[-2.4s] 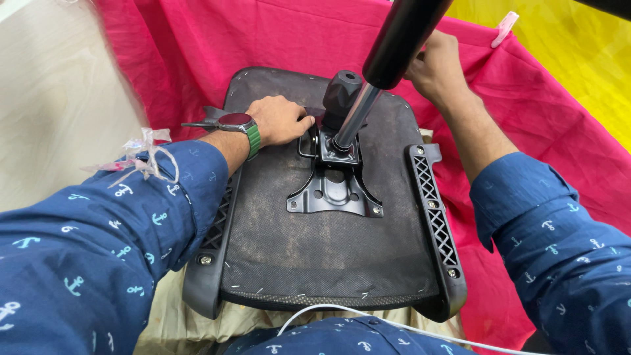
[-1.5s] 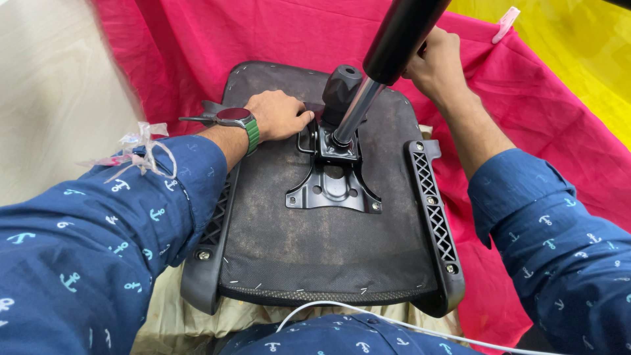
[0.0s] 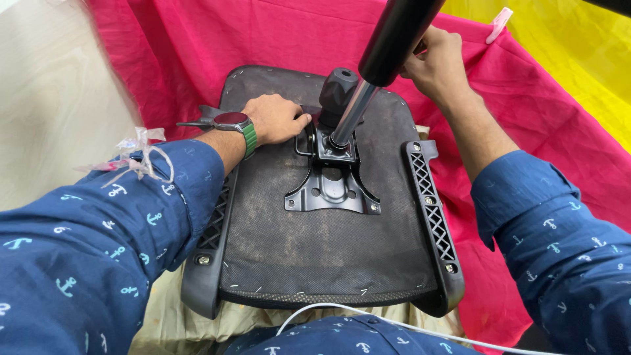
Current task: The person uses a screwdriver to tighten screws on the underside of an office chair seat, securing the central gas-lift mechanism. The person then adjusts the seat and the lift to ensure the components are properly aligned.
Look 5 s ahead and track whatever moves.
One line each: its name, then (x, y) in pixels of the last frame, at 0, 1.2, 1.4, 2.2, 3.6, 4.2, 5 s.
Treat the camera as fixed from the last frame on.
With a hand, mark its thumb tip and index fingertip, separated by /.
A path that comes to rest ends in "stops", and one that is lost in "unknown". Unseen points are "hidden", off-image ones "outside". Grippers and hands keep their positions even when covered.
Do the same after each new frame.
right hand: (400, 46)/(398, 43) (397, 47)/(396, 42) (405, 43)/(395, 37) (407, 41)/(404, 39) (399, 49)/(395, 38) (401, 43)/(397, 35) (412, 30)/(405, 38)

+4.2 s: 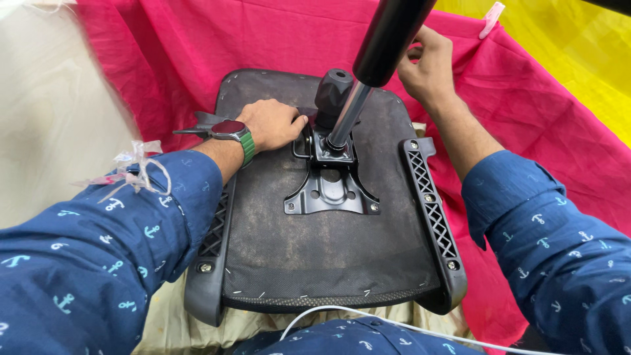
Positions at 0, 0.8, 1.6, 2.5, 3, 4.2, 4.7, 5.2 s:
left hand: (303, 121)/(291, 125) (302, 119)/(289, 125) (304, 119)/(288, 124) (303, 118)/(289, 125) (304, 120)/(290, 126) (305, 121)/(291, 123) (351, 119)/(328, 92) (350, 120)/(327, 91)
right hand: (397, 42)/(392, 34) (407, 29)/(400, 37) (393, 48)/(391, 38) (391, 46)/(388, 39) (388, 54)/(382, 42) (384, 59)/(382, 40) (394, 58)/(391, 50) (395, 50)/(395, 46)

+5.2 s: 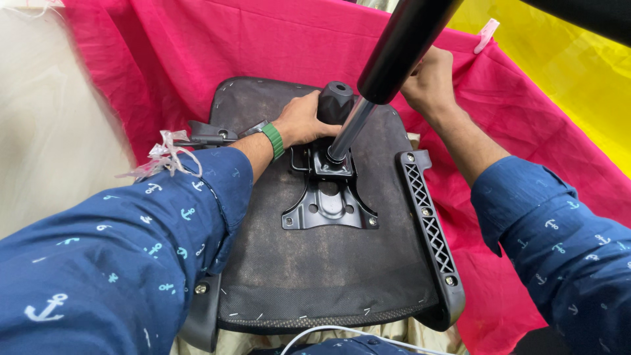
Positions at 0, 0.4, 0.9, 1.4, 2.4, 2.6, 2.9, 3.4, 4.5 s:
black-handled screwdriver: hidden (423, 70) hidden hidden hidden hidden hidden hidden (470, 257)
left hand: (346, 134)/(323, 104) (347, 134)/(322, 105) (348, 132)/(323, 106) (347, 132)/(322, 107) (346, 133)/(321, 108) (346, 132)/(321, 107) (346, 131)/(321, 106) (346, 132)/(318, 107) (323, 104)/(316, 86)
right hand: (389, 66)/(390, 62) (403, 65)/(398, 54) (391, 75)/(385, 67) (397, 70)/(388, 67) (388, 68)/(391, 65) (386, 66)/(387, 59) (383, 72)/(385, 64) (373, 68)/(377, 54) (444, 232)/(452, 239)

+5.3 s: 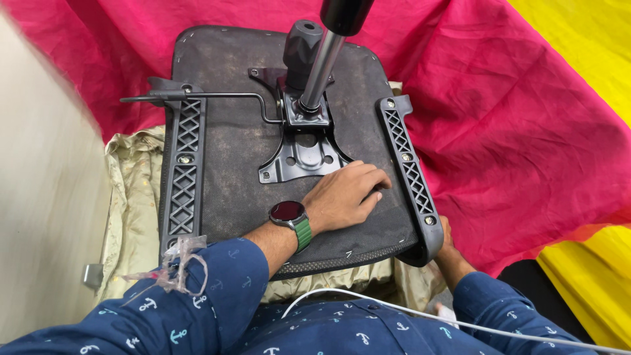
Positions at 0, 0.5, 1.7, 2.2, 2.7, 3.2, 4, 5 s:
black-handled screwdriver: hidden hidden (374, 150) (376, 111) (364, 117) (358, 145) (357, 146) (365, 163)
small metal screw: hidden hidden (328, 132) (238, 60) (225, 52) hidden hidden hidden
left hand: (378, 196)/(384, 187) (374, 199)/(379, 192) (329, 142)/(333, 113) (239, 49)/(237, 35) (232, 55)/(228, 51) (234, 115)/(241, 114) (265, 97)/(262, 115) (267, 169)/(263, 157)
right hand: (415, 218)/(419, 225) (420, 218)/(420, 222) (337, 134)/(335, 129) (374, 56)/(351, 61) (330, 97)/(329, 90) (321, 109)/(334, 124) (320, 104)/(334, 130) (323, 153)/(334, 148)

